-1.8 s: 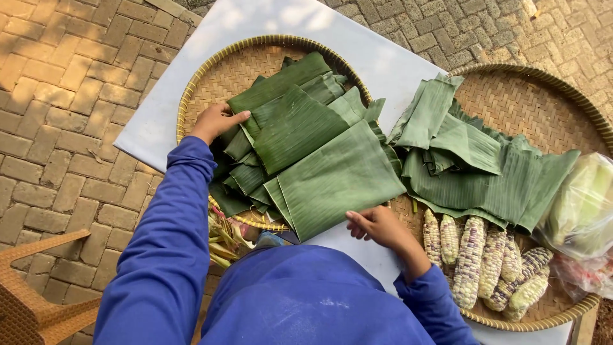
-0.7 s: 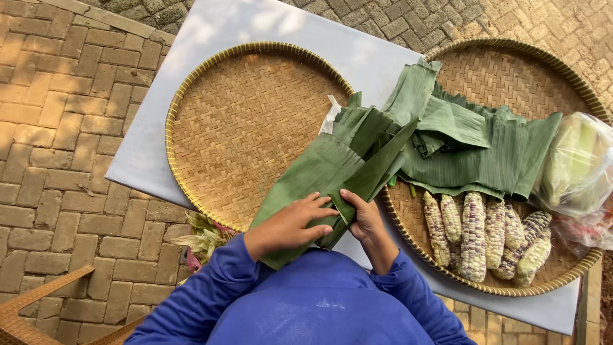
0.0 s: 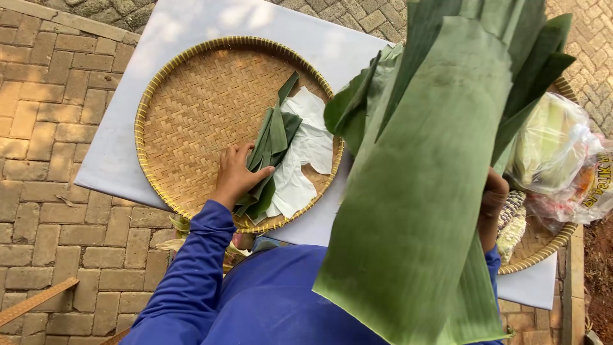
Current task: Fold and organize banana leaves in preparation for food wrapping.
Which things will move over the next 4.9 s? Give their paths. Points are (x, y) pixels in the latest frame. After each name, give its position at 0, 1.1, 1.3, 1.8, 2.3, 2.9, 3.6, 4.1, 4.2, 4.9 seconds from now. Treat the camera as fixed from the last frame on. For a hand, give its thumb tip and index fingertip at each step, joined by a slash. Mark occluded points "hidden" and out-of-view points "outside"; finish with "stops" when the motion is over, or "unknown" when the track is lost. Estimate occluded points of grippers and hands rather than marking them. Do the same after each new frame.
large stack of banana leaves: (441, 163) (460, 109) stops
dark wrinkled banana leaf piece: (268, 158) (212, 134) (243, 137) (329, 99) (411, 68) (245, 182) (226, 152) (254, 141) (253, 145) (276, 129)
curled banana leaf strip: hidden hidden hidden hidden hidden hidden (354, 81) (367, 159) stops
square banana leaf sheet: (421, 192) (429, 90) stops
left hand: (271, 171)/(252, 146) (192, 156)/(199, 132) (217, 158)/(223, 135) outside/(404, 336) unknown
right hand: (468, 179)/(464, 173) (441, 130)/(464, 132) (307, 162)/(304, 135) (356, 90)/(343, 88) (446, 58)/(434, 41) (276, 197)/(272, 183) (379, 119)/(377, 103) (290, 162)/(284, 133) (285, 158)/(272, 138) (298, 148)/(292, 144)

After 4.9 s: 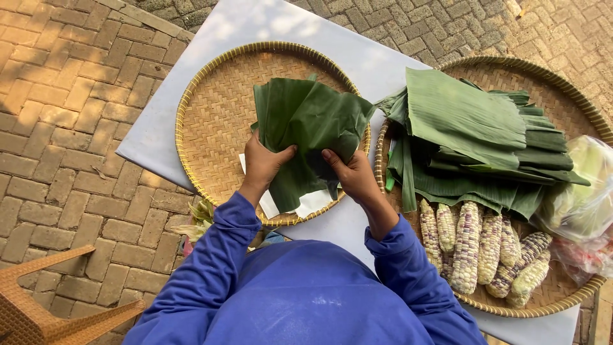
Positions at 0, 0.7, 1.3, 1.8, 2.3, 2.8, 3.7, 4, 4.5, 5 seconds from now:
dark wrinkled banana leaf piece: (308, 132) (276, 93) (271, 126) (251, 133) (255, 131) (268, 131) stops
small glossy banana leaf piece: (325, 139) (325, 139) (325, 139) (327, 140) (343, 123) (249, 141) (219, 151) (215, 154) (214, 155) (208, 160)
thin banana leaf strip: (299, 92) (299, 92) (299, 92) (299, 92) (299, 92) (299, 92) (299, 92) (299, 92) (299, 92) (288, 104)
white paper tissues: (308, 201) (308, 201) (308, 201) (308, 201) (308, 201) (308, 201) (316, 166) (290, 188) (284, 190) (312, 94)
left hand: (296, 147)/(281, 127) (211, 114)/(208, 107) (203, 138)/(198, 139) (207, 159)/(216, 158) (270, 163)/(263, 135) (227, 155)/(241, 146) (206, 167)/(222, 156) (206, 167)/(222, 156) (208, 169)/(223, 158) (209, 173)/(222, 163)
right hand: (327, 153)/(321, 149) (331, 98)/(327, 91) (323, 117)/(322, 114) (327, 130)/(336, 108) (359, 129)/(359, 124) (294, 176)/(292, 162) (329, 148)/(339, 134) (299, 193)/(301, 180) (298, 188)/(300, 174) (321, 101)/(322, 90)

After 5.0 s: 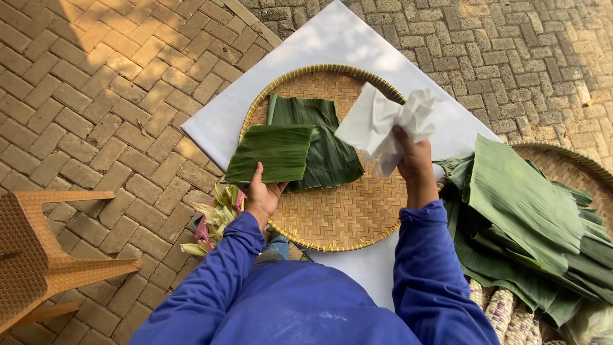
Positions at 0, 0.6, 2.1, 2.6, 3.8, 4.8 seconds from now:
dark wrinkled banana leaf piece: (324, 144) (324, 144) (324, 144) (324, 144) (324, 144) (348, 126)
small glossy banana leaf piece: (271, 153) (271, 153) (287, 139) (322, 153) (286, 111) (301, 89)
thin banana leaf strip: (363, 130) (355, 136) (461, 280) hidden hidden hidden
white paper tissues: (385, 123) (394, 101) (481, 218) (483, 242) stops
left hand: (258, 162)/(271, 157) (261, 164)/(271, 160) (267, 152)/(273, 149) (292, 137)/(307, 130) (248, 131)/(238, 128) (303, 129)/(291, 101)
right hand: (391, 131)/(394, 121) (392, 116)/(402, 109) (488, 226)/(524, 202) (378, 190)/(372, 159) (333, 92)/(322, 71) (362, 138)/(367, 118)

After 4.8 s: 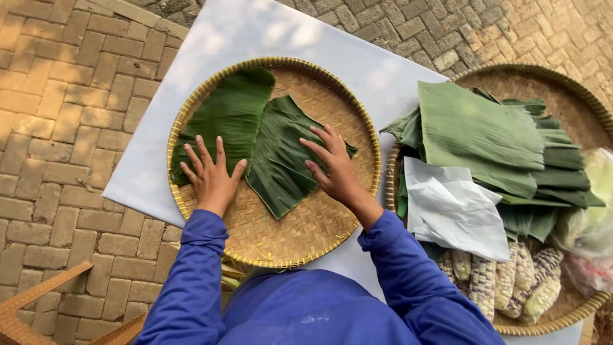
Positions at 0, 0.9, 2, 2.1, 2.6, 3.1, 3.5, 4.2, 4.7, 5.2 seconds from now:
dark wrinkled banana leaf piece: (287, 153) (287, 187) stops
small glossy banana leaf piece: (225, 120) (194, 143) stops
square banana leaf sheet: (477, 134) (498, 145) (444, 161) (417, 146) (332, 162) (262, 190) (256, 176) (281, 121) (287, 122) (281, 113)
left hand: (245, 163)/(219, 137) (404, 132)/(391, 118) (387, 181)/(391, 130) (372, 206)/(392, 179) (284, 222)/(251, 184) (238, 231)/(199, 208) (238, 212)/(204, 193) (283, 144)/(280, 124) (285, 126)/(279, 100) (291, 107)/(285, 86)
right hand: (307, 161)/(303, 139) (458, 164)/(462, 159) (448, 233)/(446, 221) (436, 253)/(444, 217) (374, 195)/(362, 180) (308, 176)/(302, 164) (310, 148)/(308, 140) (310, 86)/(308, 77) (295, 129)/(301, 103) (442, 155)/(443, 148)

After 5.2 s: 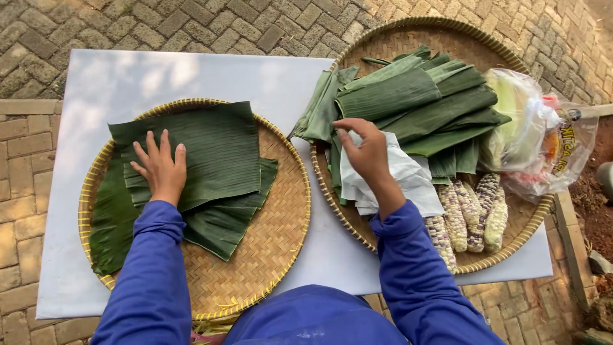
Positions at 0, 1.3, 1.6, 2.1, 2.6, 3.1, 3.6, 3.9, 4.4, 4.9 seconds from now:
large dark banana leaf sheet: (441, 113) (473, 92) (520, 124) (407, 142) (358, 150) (342, 164) (310, 183) (306, 192) (263, 204) (193, 223)
left hand: (189, 146)/(173, 128) (368, 174)/(377, 157) (378, 182)/(381, 160) (333, 186)/(337, 164) (282, 190)/(272, 172) (271, 186)/(272, 177) (206, 214)/(198, 204) (254, 222)/(233, 203) (193, 241)/(188, 222) (130, 287)/(120, 280)
right hand: (338, 132)/(336, 125) (451, 113)/(457, 116) (548, 135)/(573, 118) (493, 169)/(510, 116) (410, 174)/(425, 132) (432, 136)/(430, 135) (385, 119)/(395, 104) (338, 254)/(309, 212) (313, 197)/(303, 179) (246, 160)/(235, 130)

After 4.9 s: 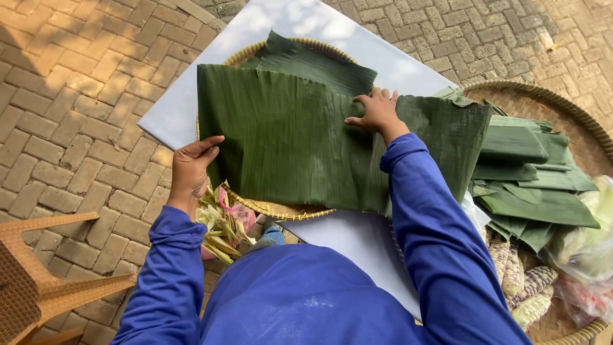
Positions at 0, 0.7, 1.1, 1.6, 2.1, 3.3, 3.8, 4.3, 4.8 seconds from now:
large dark banana leaf sheet: (287, 139) (266, 135) (233, 128) (233, 157) (222, 168) (259, 163) (243, 140) (264, 152) (277, 143)
torn creased banana leaf piece: hidden hidden (409, 152) (463, 164) (435, 140) stops
left hand: (219, 151)/(219, 139) (193, 160)/(185, 143) (187, 169)/(173, 151) (181, 186)/(161, 165) (179, 203)/(145, 175) (221, 139)/(205, 111) (175, 171)/(177, 160) (239, 196)/(237, 197) (272, 194)/(270, 147)
right hand: (346, 127)/(353, 100) (349, 97)/(350, 96) (414, 88)/(419, 87) (544, 120)/(543, 112) (335, 166)/(330, 146) (316, 199)/(320, 203) (323, 111)/(316, 91) (292, 160)/(292, 136) (307, 193)/(302, 168)

